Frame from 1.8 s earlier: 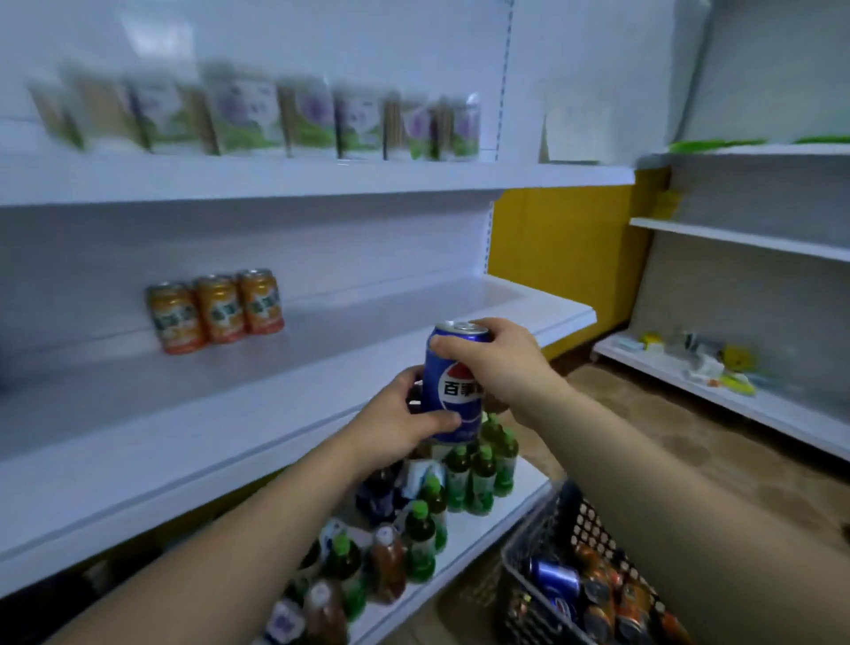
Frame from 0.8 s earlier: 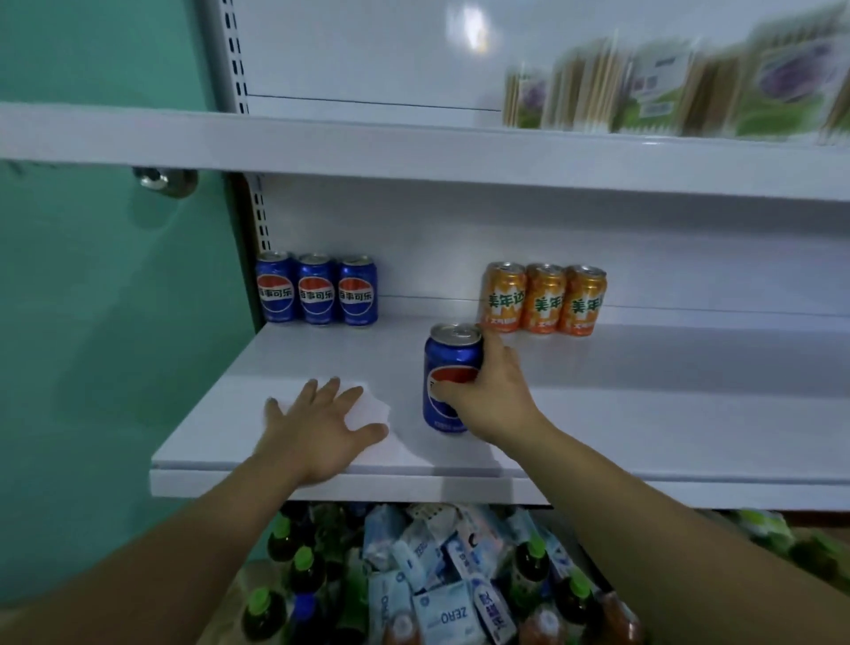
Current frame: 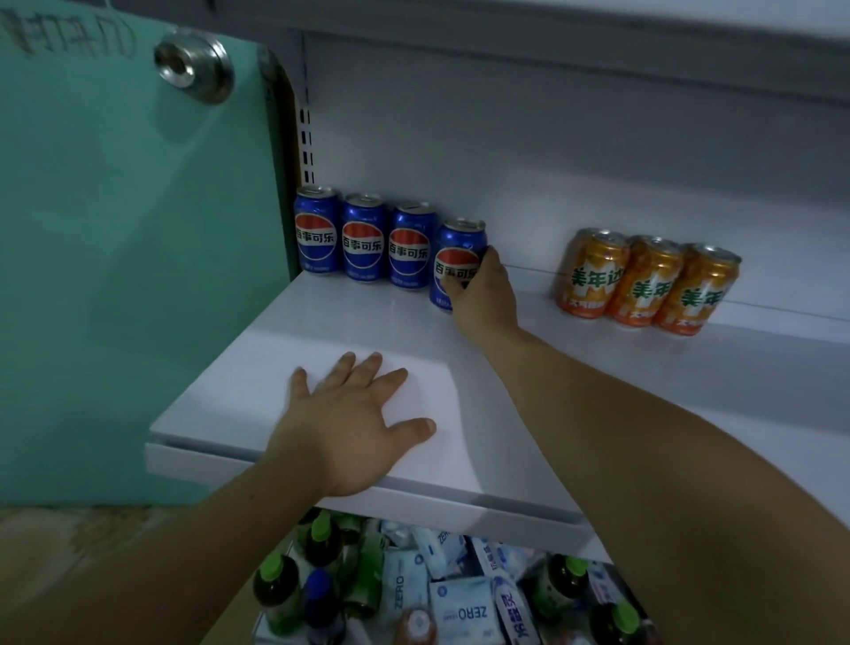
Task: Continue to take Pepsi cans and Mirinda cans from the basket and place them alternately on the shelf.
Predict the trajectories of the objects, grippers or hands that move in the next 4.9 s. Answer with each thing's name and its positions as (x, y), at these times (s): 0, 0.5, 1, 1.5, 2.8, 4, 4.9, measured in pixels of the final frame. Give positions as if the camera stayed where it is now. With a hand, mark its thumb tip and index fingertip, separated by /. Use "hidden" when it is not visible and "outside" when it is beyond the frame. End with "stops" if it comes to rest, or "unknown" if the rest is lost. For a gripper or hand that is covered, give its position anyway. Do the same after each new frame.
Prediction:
left hand: (427, 412)/(404, 356) (427, 411)/(402, 354) (427, 410)/(398, 358) outside outside outside (640, 487)/(598, 424)
right hand: (445, 274)/(478, 248) (444, 261)/(480, 239) (560, 346)/(586, 306) outside outside outside (842, 404)/outside

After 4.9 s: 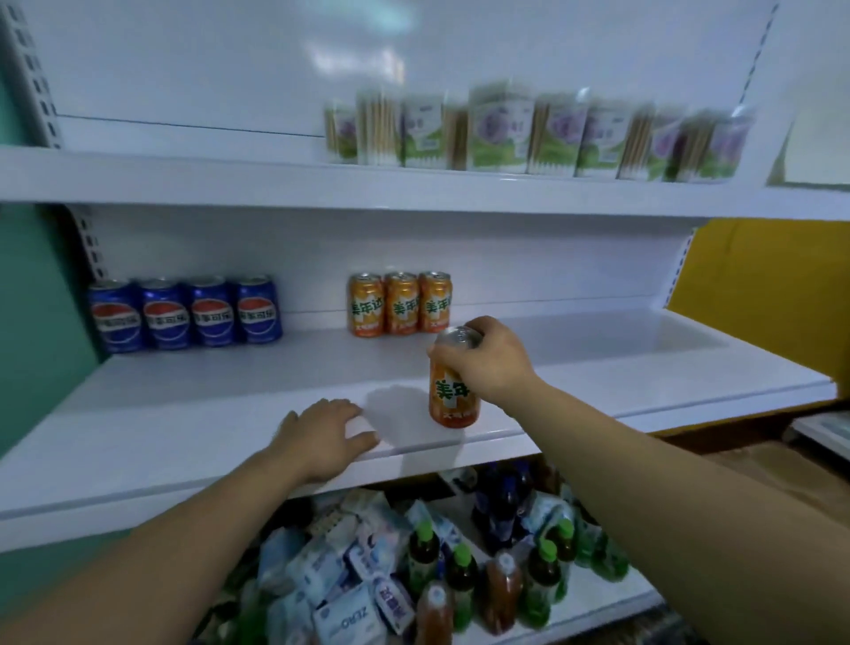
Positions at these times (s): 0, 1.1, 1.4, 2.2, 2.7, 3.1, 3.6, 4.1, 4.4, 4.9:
orange Mirinda can: (454, 378) (468, 324) (468, 310) (463, 301) stops
left hand: (381, 429)/(363, 402) (390, 418)/(366, 386) (397, 412)/(369, 384) (399, 410)/(370, 385) (578, 453)/(564, 403) outside outside outside outside outside
right hand: (432, 342)/(459, 328) (459, 331)/(491, 299) (457, 319)/(478, 312) (455, 319)/(483, 313) (638, 399)/(662, 366) outside outside outside outside outside

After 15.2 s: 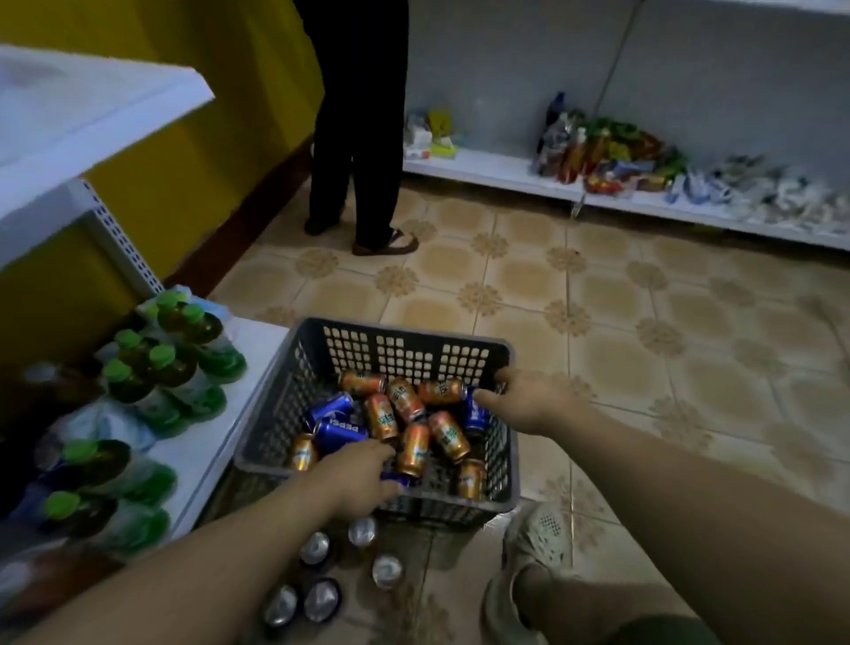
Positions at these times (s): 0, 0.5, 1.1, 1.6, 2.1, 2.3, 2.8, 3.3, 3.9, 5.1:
orange Mirinda can: (414, 450) (414, 450) (404, 422) (252, 330) hidden hidden hidden hidden hidden hidden
left hand: (406, 483)/(394, 451) (389, 464)/(382, 439) (381, 455)/(377, 419) (272, 404)/(243, 320) unknown
right hand: (470, 388)/(489, 380) (412, 439)/(426, 441) (399, 430)/(419, 418) (221, 318)/(256, 258) unknown

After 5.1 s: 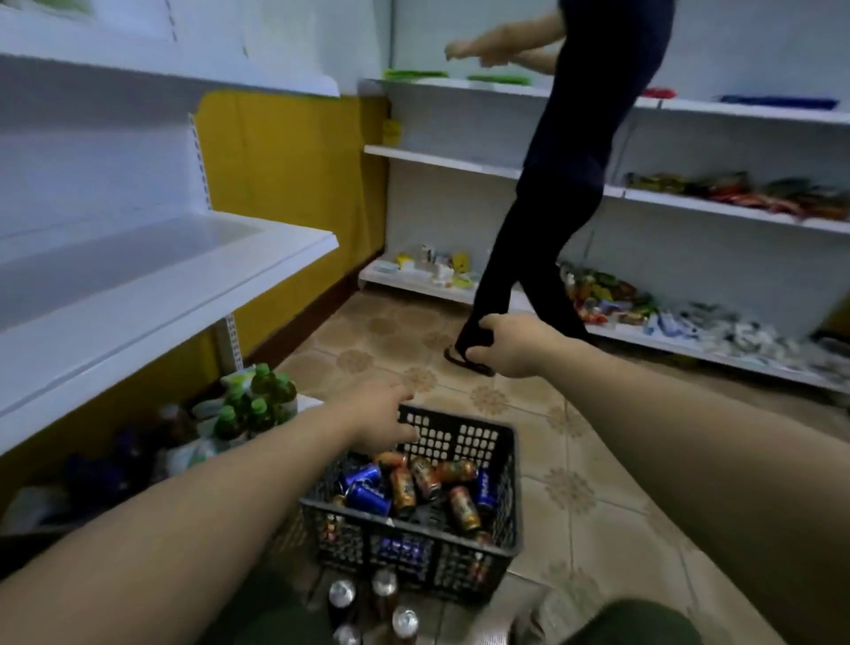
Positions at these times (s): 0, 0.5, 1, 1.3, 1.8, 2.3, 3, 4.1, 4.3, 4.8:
blue Pepsi can: (410, 541) (410, 541) (410, 541) (401, 540) (406, 472) (342, 338) outside hidden hidden hidden
left hand: (422, 432)/(415, 395) (433, 489)/(424, 471) (396, 524)/(396, 514) (388, 536)/(390, 525) (399, 502)/(400, 474) (345, 390)/(344, 351) outside unknown
right hand: (461, 346)/(483, 317) (477, 450)/(489, 444) (426, 518)/(435, 519) (410, 553)/(414, 540) (408, 463)/(415, 451) (345, 333)/(348, 315) outside unknown

